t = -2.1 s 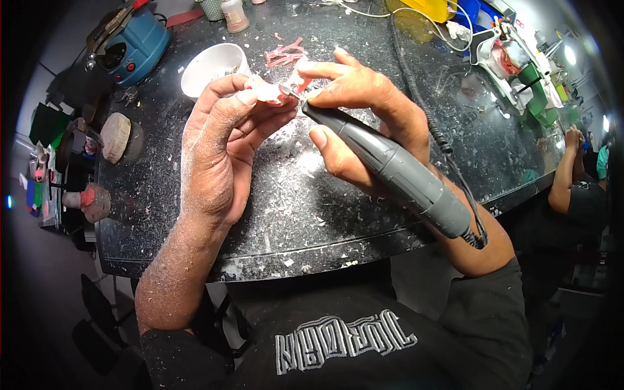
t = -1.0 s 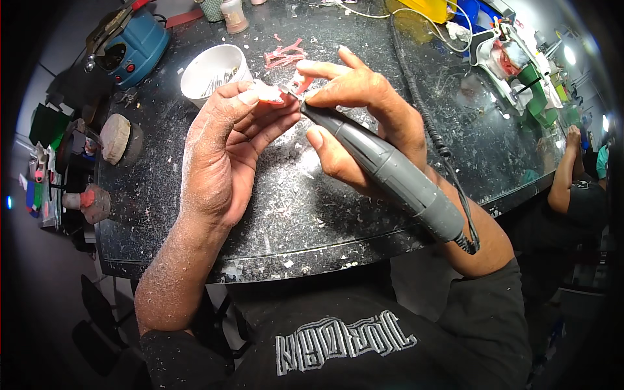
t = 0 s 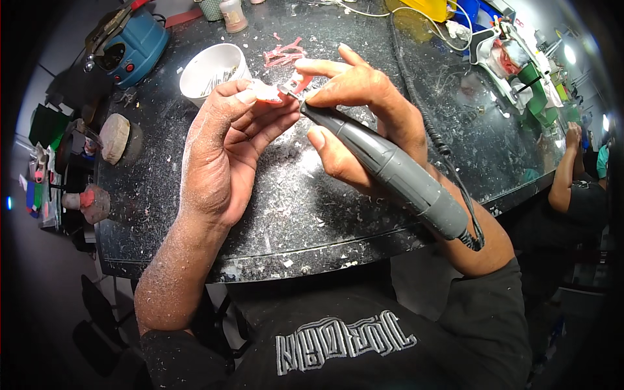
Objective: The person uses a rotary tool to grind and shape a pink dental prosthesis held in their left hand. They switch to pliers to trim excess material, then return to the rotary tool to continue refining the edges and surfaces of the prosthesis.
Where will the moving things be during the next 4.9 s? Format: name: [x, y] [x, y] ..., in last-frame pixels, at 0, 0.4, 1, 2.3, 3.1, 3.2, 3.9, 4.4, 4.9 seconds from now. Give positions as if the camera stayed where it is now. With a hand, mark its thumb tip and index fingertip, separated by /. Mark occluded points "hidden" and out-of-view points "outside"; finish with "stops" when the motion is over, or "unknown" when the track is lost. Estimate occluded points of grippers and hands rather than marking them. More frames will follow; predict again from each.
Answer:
dark gray rotary tool handpiece: [390, 168] [394, 155] [411, 131] [412, 150] [396, 173] [397, 175] [384, 181] [385, 185] [386, 187]
pink dental prosthesis: [279, 94] [287, 79] [309, 76] [289, 99] [280, 95] [280, 96] [278, 99] [282, 100] [284, 98]
left hand: [237, 93]/[254, 86] [253, 102]/[252, 78] [282, 111]/[278, 93] [280, 116]/[271, 87] [269, 113]/[260, 83] [268, 114]/[261, 83] [270, 119]/[266, 96] [270, 112]/[265, 97] [268, 115]/[264, 102]
right hand: [315, 139]/[312, 98] [312, 106]/[322, 68] [327, 94]/[338, 58] [336, 103]/[330, 57] [322, 147]/[321, 111] [320, 149]/[319, 109] [309, 159]/[311, 113] stops

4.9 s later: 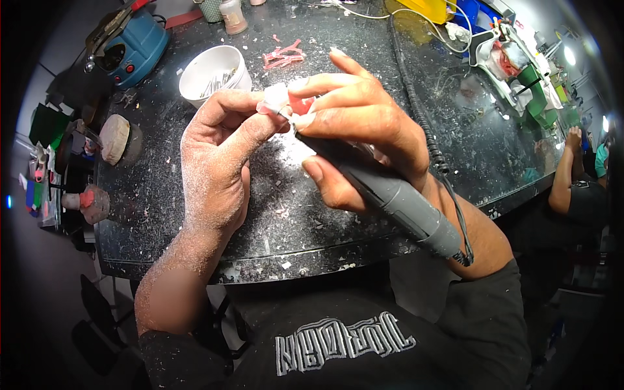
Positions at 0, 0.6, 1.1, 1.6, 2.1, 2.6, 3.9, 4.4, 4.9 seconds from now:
left hand: [267, 117]/[264, 105] [264, 115]/[267, 105] [269, 116]/[271, 105] [266, 114]/[265, 92] [270, 118]/[266, 101] [271, 121]/[267, 103] [272, 117]/[267, 94] [271, 117]/[268, 93] [265, 113]/[265, 88]

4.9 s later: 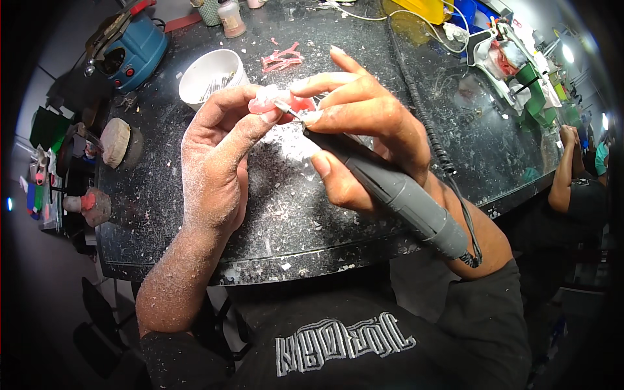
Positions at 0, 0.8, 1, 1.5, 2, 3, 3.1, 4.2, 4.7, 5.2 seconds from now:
dark gray rotary tool handpiece: [392, 188] [394, 187] [394, 188] [394, 187] [387, 190] hidden hidden [379, 49] stops
pink dental prosthesis: [278, 100] [273, 103] [272, 103] [273, 104] [283, 105] [235, 98] [226, 98] [246, 81] [244, 88] [216, 110]
metal pliers: hidden hidden hidden hidden hidden [328, 107] [323, 109] [329, 80] [331, 36] [280, 91]
left hand: [263, 116]/[263, 91] [267, 117]/[264, 93] [267, 116]/[264, 94] [266, 119]/[263, 92] [263, 122]/[262, 109] [234, 63]/[277, 63] [227, 64]/[271, 64] [221, 75]/[257, 73] [221, 62]/[241, 82] [197, 58]/[220, 94]
right hand: [317, 156]/[314, 122] [322, 154]/[321, 117] [322, 155]/[321, 118] [323, 154]/[318, 120] [312, 162]/[308, 125] [354, 79]/[380, 68] [335, 95]/[362, 80] [329, 86]/[346, 74] [342, 36]/[345, 46] [302, 94]/[292, 104]

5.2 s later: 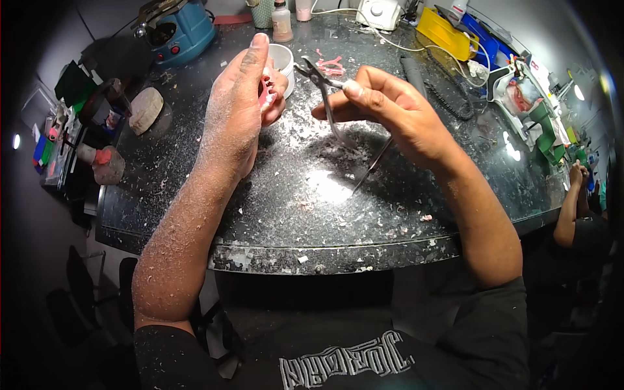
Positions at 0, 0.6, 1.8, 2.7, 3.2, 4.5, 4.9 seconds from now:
pink dental prosthesis: [266, 90] [275, 96] [297, 123] [307, 139] [310, 131] [287, 114] [286, 113]
metal pliers: [327, 88] [333, 113] [332, 129] [332, 139] [336, 138] [334, 121] [332, 118]
left hand: [262, 38]/[273, 77] [266, 39]/[278, 77] [303, 71]/[299, 86] [321, 76]/[330, 102] [316, 81]/[318, 97] [302, 69]/[287, 99] [299, 68]/[282, 99]
right hand: [350, 90]/[336, 101] [342, 124]/[348, 113] [330, 147]/[356, 138] [336, 154]/[349, 144] [333, 149]/[352, 143] [335, 128]/[343, 114] [334, 126]/[343, 111]

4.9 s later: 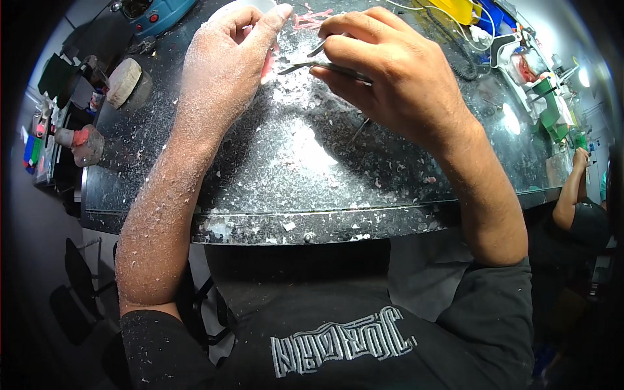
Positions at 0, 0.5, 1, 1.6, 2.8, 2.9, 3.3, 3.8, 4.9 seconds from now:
pink dental prosthesis: [267, 57] [255, 33] [257, 46] [276, 23] [330, 73] stops
metal pliers: [323, 64] [316, 54] [325, 46] [327, 76] [327, 76] [327, 76] hidden hidden hidden
white plastic cup of burs: [240, 18] [240, 18] [240, 18] [240, 18] [259, 32] [265, 35] [273, 14] [320, 23] [329, 32]
left hand: [284, 14]/[266, 49] outside/[273, 29] outside/[275, 26] [246, 11]/[265, 14] [262, 28]/[247, 7] [269, 25]/[271, 8] [305, 34]/outside [339, 75]/outside [336, 95]/outside
right hand: [325, 73]/[335, 56] [318, 67]/[352, 67] [324, 60]/[348, 51] [363, 30]/[374, 25] [398, 25]/[422, 33] [403, 25]/[425, 33] [398, 10]/[407, 4] [394, 17]/outside [360, 34]/[351, 25]

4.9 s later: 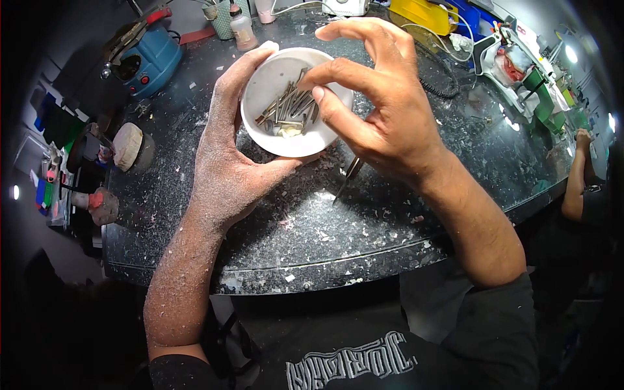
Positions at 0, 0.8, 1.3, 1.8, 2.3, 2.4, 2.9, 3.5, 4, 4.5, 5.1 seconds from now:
dark gray rotary tool handpiece: [391, 73] [391, 73] [391, 73] [391, 73] [391, 73] [391, 73] [391, 73] [377, 27] [330, 98] [334, 87] [335, 100]
white plastic cup of burs: [295, 102] [313, 130] [321, 141] [315, 136] [319, 116] [273, 83] [217, 90] stops
small metal bur: hidden hidden hidden hidden hidden [360, 22] [404, 16] [417, 22] [378, 23] [343, 21] hidden
left hand: [315, 158]/[266, 47] [329, 170]/[309, 73] [337, 178]/[315, 83] [331, 178]/[303, 82] [334, 167]/[288, 68] [301, 131]/[239, 54] [311, 93]/[329, 46] [379, 18]/[378, 4] [342, 45]/[357, 62] [368, 78]/[360, 87] [373, 146]/[344, 139]
right hand: [325, 97]/[317, 88] [311, 135]/[313, 122] [313, 139]/[311, 123] [312, 139]/[308, 130] [328, 91]/[330, 77] [372, 39]/[373, 31] [416, 22]/[407, 13] [422, 17]/[420, 12] [392, 11]/outside [377, 25]/[357, 21] [350, 105]/[310, 84]

